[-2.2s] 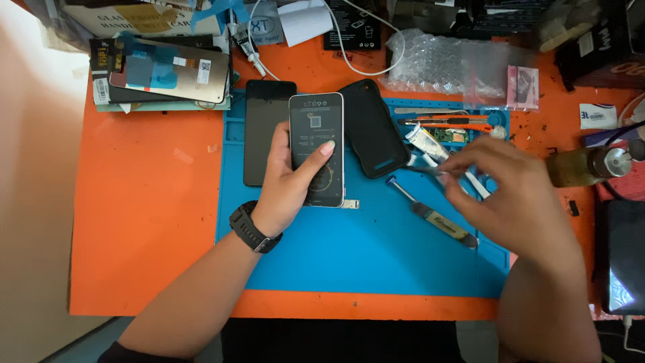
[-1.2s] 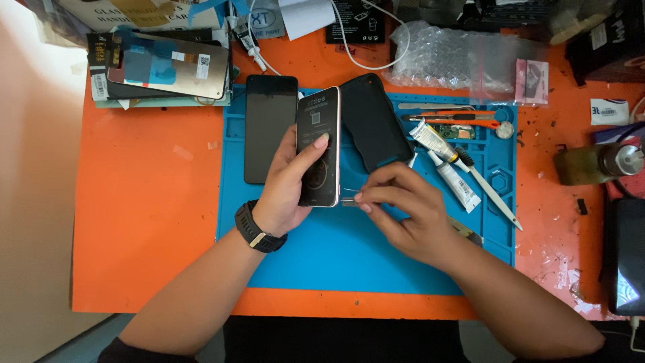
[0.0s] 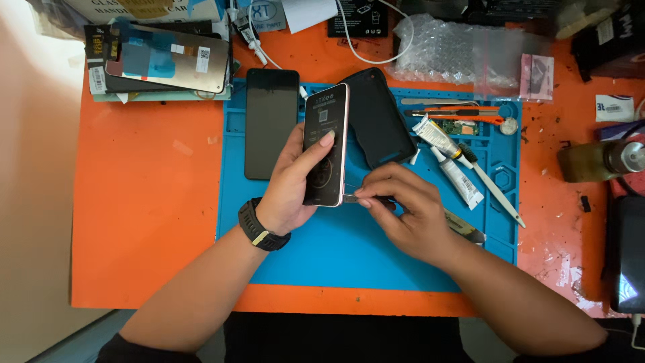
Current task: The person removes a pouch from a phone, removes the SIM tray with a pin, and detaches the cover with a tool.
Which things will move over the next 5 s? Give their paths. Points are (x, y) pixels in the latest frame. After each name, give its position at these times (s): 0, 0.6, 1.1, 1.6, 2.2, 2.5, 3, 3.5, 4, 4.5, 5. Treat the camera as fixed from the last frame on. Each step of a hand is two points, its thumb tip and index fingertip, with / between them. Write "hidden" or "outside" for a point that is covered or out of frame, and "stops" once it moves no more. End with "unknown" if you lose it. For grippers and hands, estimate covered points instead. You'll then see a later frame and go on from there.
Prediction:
small white SIM card: hidden hidden hidden hidden hidden hidden hidden hidden (346, 193) (353, 194) (360, 195)
left hand: (327, 140)/(329, 129) (327, 141)/(328, 129) (327, 140)/(326, 129) (327, 140)/(329, 129) (325, 139)/(325, 126) (327, 142)/(328, 129) (325, 140)/(326, 128) (328, 141)/(329, 128) (329, 140)/(329, 127) (342, 147)/(323, 119) (326, 139)/(306, 111)

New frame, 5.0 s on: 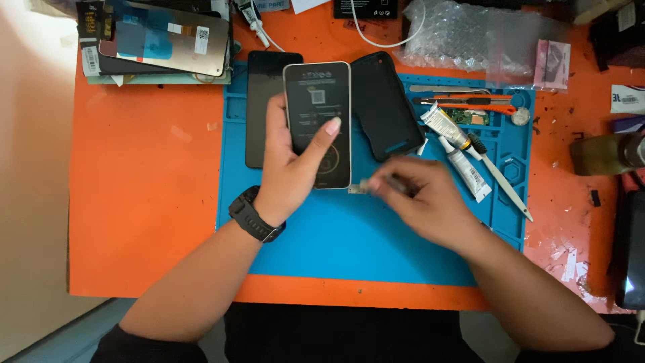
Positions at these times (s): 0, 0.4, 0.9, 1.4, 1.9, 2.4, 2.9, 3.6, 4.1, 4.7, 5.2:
smartphone with pink rim and printed black face: (319, 125) (319, 127) (317, 128) (320, 127) (321, 129) (323, 131) (324, 143) (326, 143) (326, 143) (323, 147) (326, 150)
metal tweezers: (395, 185) (391, 211) (404, 177) (423, 173) (433, 176) (440, 178) (459, 176) stops
pry tool with olive handle and metal blade: (472, 218) (472, 218) (472, 218) (472, 218) (472, 218) (486, 203) (421, 216) (422, 198) (418, 194) (415, 188) (410, 172)
small white SIM card: (365, 186) (362, 207) stops
left hand: (332, 126)/(311, 96) (335, 126)/(312, 92) (330, 127)/(308, 94) (332, 129)/(311, 94) (333, 132)/(316, 102) (333, 131)/(321, 100) (345, 136)/(327, 106) (351, 138)/(325, 105) (351, 139)/(321, 105) (351, 143)/(317, 105) (349, 144)/(311, 108)
right hand: (372, 179)/(368, 188) (370, 205)/(370, 203) (400, 176)/(395, 169) (417, 179)/(439, 179) (448, 209)/(446, 198) (456, 194)/(456, 189) (386, 182)/(373, 187) (382, 179)/(376, 179) (375, 184)/(372, 183) (372, 186)/(374, 186) (373, 179)/(375, 184)

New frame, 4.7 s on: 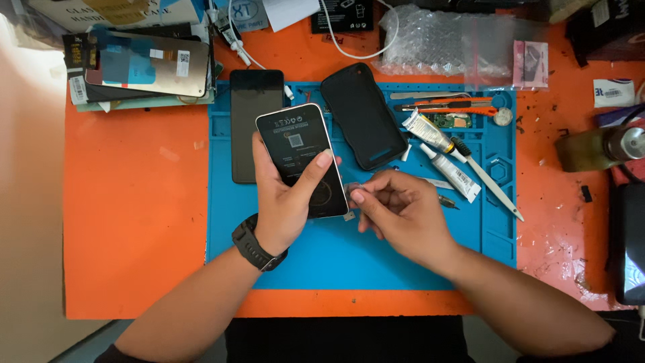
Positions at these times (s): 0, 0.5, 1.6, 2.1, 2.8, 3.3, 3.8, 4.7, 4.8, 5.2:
smartphone with pink rim and printed black face: (302, 161) (307, 163) (319, 170) (332, 179) (346, 188) (338, 187) (332, 192) (339, 196) stops
pry tool with olive handle and metal blade: (366, 204) (364, 198) (370, 190) (378, 177) (392, 174) (388, 177) (385, 177) (389, 179) stops
left hand: (329, 155)/(295, 120) (328, 157)/(291, 123) (340, 163)/(310, 136) (352, 175)/(321, 143) (369, 188)/(344, 159) (333, 163)/(340, 143) (328, 164)/(331, 154) (350, 179)/(335, 174) (351, 180)/(338, 175) (356, 181)/(340, 174)
right hand: (356, 196)/(358, 195) (356, 189)/(359, 194) (362, 180)/(366, 187) (370, 171)/(377, 182) (382, 164)/(387, 174) (380, 169)/(374, 176) (382, 178)/(374, 173) (378, 172)/(380, 173) (381, 171)/(381, 178) (382, 169)/(387, 177)

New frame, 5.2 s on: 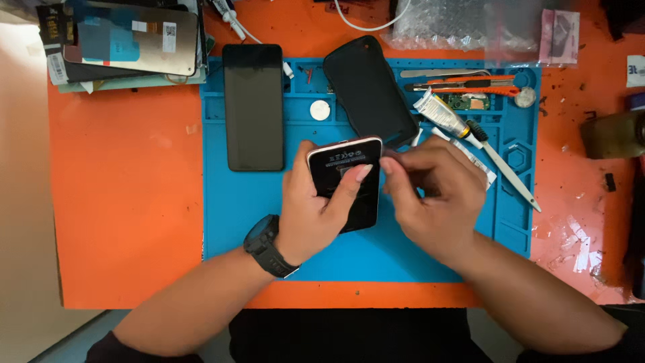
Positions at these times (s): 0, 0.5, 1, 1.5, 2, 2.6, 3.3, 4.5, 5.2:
smartphone with pink rim and printed black face: (345, 186) (351, 198) (344, 194) (343, 189) (327, 187) (318, 199) (314, 205) (313, 200) (306, 206)
pry tool with olive handle and metal blade: (399, 164) (417, 167) (413, 166) (411, 167) (401, 173) (399, 195) (396, 206) (397, 203) (397, 209)
left hand: (360, 170)/(342, 163) (367, 189)/(344, 177) (358, 181)/(339, 168) (363, 184)/(337, 168) (355, 180)/(340, 160) (357, 193)/(350, 170) (351, 205)/(348, 187) (348, 214)/(347, 158) (342, 217)/(350, 159)
right hand: (388, 157)/(394, 165) (404, 164)/(411, 170) (401, 162)/(408, 170) (390, 160)/(398, 168) (380, 175)/(385, 176) (380, 195)/(391, 198) (374, 202)/(384, 213) (384, 196)/(379, 212) (374, 206)/(370, 205)

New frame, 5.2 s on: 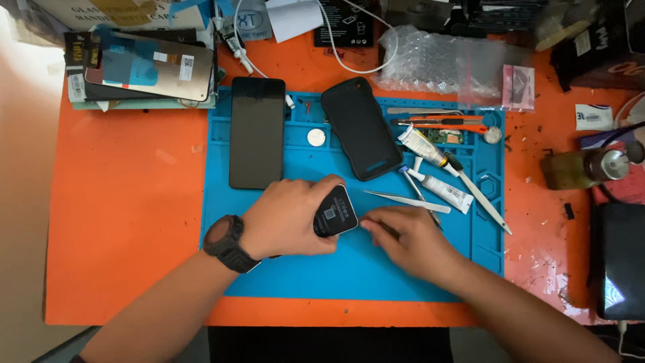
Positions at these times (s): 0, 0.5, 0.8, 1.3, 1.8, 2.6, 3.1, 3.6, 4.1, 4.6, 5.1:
smartphone with pink rim and printed black face: (302, 222) (309, 219) (312, 216) (314, 211) (308, 216) (306, 218) (305, 219) (305, 221) (308, 225) (332, 235) (325, 221)
pry tool with olive handle and metal blade: (386, 228) (392, 216) (392, 206) (390, 218) (385, 216) (382, 211) (380, 213) (377, 209) (381, 210) (409, 215) (392, 207)
left hand: (335, 233)/(344, 181) (338, 235)/(343, 180) (341, 227)/(357, 176) (341, 231)/(354, 171) (340, 231)/(349, 180) (336, 235)/(350, 182) (336, 234)/(350, 185) (336, 237)/(349, 185) (336, 241)/(352, 191) (360, 252)/(361, 209) (354, 231)/(362, 183)
right hand: (365, 224)/(361, 224) (372, 210)/(370, 229) (383, 207)/(376, 213) (379, 214)/(372, 227) (373, 217)/(367, 223) (367, 210)/(362, 214) (364, 208)/(361, 213) (363, 206)/(364, 224) (367, 204)/(369, 229) (394, 202)/(381, 212) (383, 205)/(376, 206)

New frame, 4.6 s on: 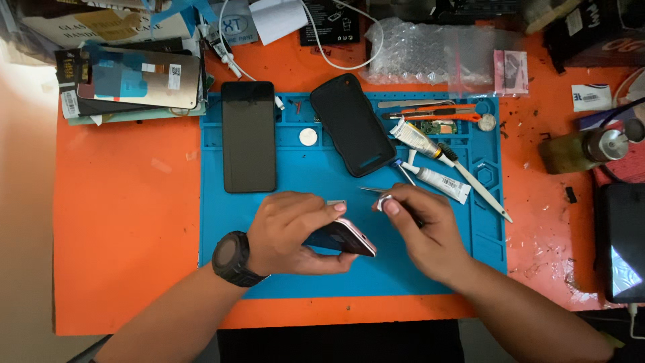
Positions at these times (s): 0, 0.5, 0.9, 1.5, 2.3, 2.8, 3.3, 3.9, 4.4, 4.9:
smartphone with pink rim and printed black face: (324, 234) (319, 221) (318, 221) (311, 226) (304, 229) stops
pry tool with olive handle and metal blade: (402, 210) (386, 202) (384, 204) (381, 208) (379, 209) (377, 214) (373, 211) (376, 217) stops
left hand: (355, 250)/(351, 207) (348, 229)/(354, 180) (346, 237)/(347, 185) (342, 240)/(346, 191) (336, 244)/(344, 192) (334, 247)/(344, 191) (332, 249)/(343, 191) (335, 252)/(339, 205) (335, 253)/(338, 205) (334, 249)/(343, 196)
right hand: (386, 197)/(374, 208) (377, 201)/(370, 202) (372, 202)/(367, 208) (368, 206)/(364, 209) (363, 205)/(355, 203) (359, 208)/(351, 206) (362, 211)/(352, 215) (363, 214)/(356, 215) (365, 215)/(356, 216) (368, 211)/(361, 216)

